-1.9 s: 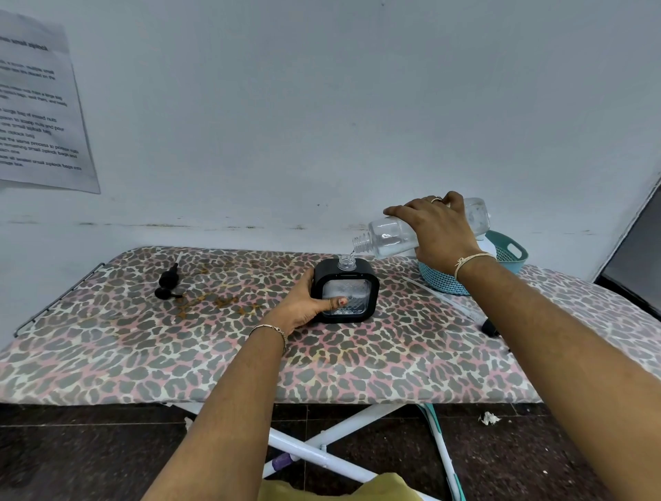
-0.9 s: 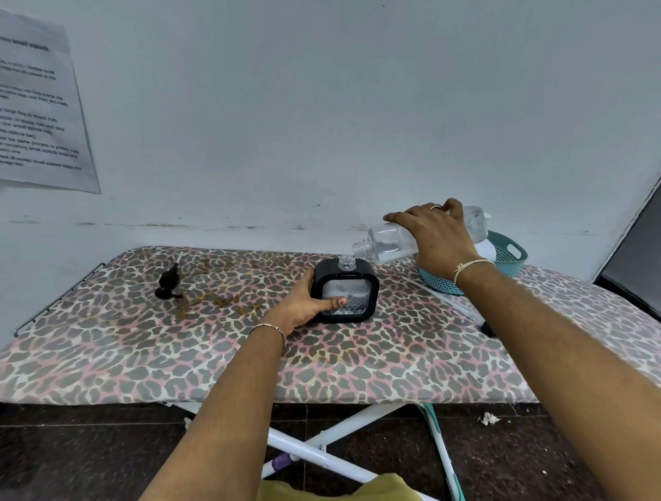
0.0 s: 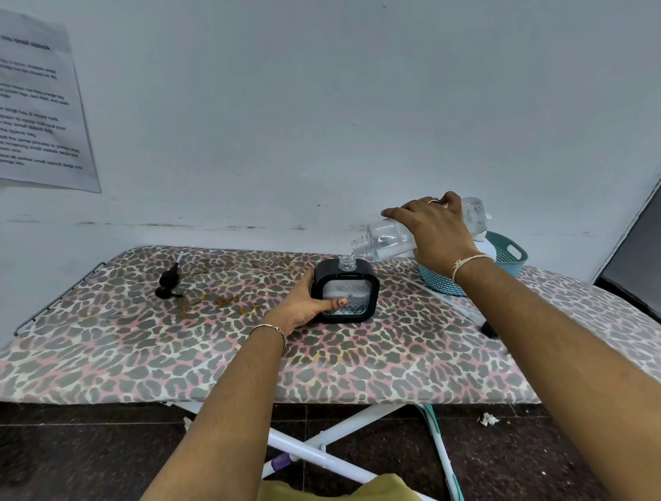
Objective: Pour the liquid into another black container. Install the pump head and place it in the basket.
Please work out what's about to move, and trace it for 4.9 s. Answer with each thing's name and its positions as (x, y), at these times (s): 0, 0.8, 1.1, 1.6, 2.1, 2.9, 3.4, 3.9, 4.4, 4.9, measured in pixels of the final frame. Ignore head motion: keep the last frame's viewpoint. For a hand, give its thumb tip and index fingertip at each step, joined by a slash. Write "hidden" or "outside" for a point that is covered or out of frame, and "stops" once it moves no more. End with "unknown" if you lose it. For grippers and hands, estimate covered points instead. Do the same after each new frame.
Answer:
large clear plastic bottle: (419, 229) (416, 242) (410, 252) (415, 270) (421, 277) stops
black pump head with short tube: (169, 281) (169, 281) (169, 281) (169, 281) (169, 281) (169, 281) (166, 282) (166, 273) (234, 251) (332, 223)
left hand: (346, 303)/(327, 270) (347, 304)/(329, 270) (347, 304)/(329, 270) (346, 303)/(329, 270) (349, 301)/(325, 269) (224, 314)/(215, 298) (179, 295)/(158, 273) (169, 283)/(168, 268) (221, 245)/(225, 240) (310, 223)/(309, 222)
right hand: (424, 238)/(388, 209) (417, 254)/(390, 218) (401, 265)/(394, 222) (392, 271)/(422, 251) (395, 283)/(432, 267) (275, 348)/(297, 298) (220, 319)/(232, 286) (226, 305)/(231, 273) (232, 273)/(240, 237) (312, 231)/(322, 217)

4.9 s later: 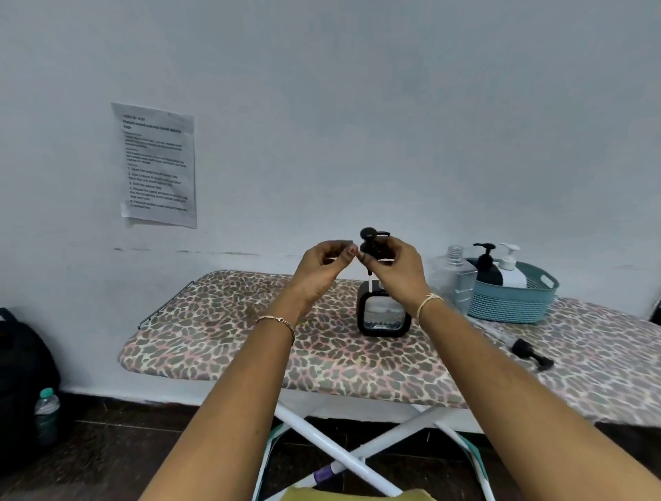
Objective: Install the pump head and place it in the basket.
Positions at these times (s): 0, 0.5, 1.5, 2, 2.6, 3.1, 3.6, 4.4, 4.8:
black pump head with short tube: (373, 246) (413, 229) (394, 256) (387, 272) stops
left hand: (357, 244)/(355, 244) (371, 302)/(356, 283) (384, 324)/(365, 302) (387, 322)/(368, 297) (385, 319)/(371, 276) (385, 317)/(367, 276) stops
right hand: (358, 252)/(366, 242) (399, 229)/(403, 227) (387, 257)/(387, 251) (382, 277)/(379, 269) (389, 277)/(389, 271) (394, 284)/(398, 273) (386, 279)/(391, 268) (376, 274)/(376, 271) (379, 274)/(389, 270)

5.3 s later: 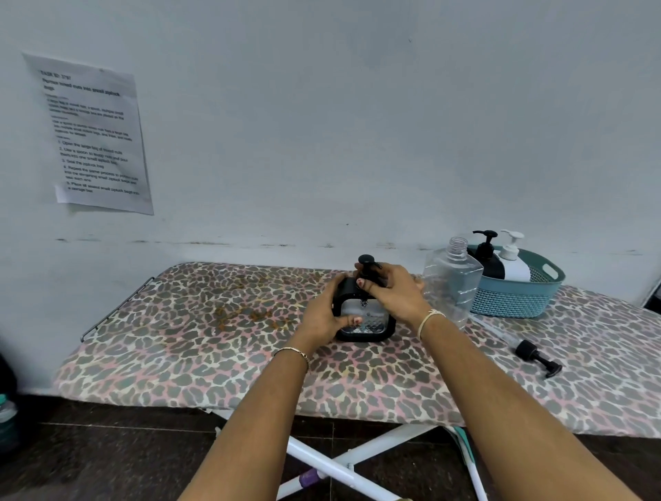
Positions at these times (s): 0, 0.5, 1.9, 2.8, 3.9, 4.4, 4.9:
square black dispenser with clear window: (364, 310) (354, 312) (354, 313) (355, 313) (452, 340) (564, 292) (580, 225)
black pump head with short tube: (367, 271) (357, 272) (356, 273) (355, 271) (450, 280) (575, 246) (603, 194)
left hand: (360, 318)/(344, 274) (352, 319)/(334, 274) (350, 293)/(343, 282) (353, 289)/(341, 276) (449, 304)/(433, 283) (539, 312)/(502, 279) (561, 276)/(493, 255)
right hand: (353, 283)/(356, 271) (342, 276)/(351, 271) (351, 275)/(356, 269) (347, 267)/(344, 264) (462, 334)/(464, 299) (571, 287)/(596, 267) (580, 218)/(605, 211)

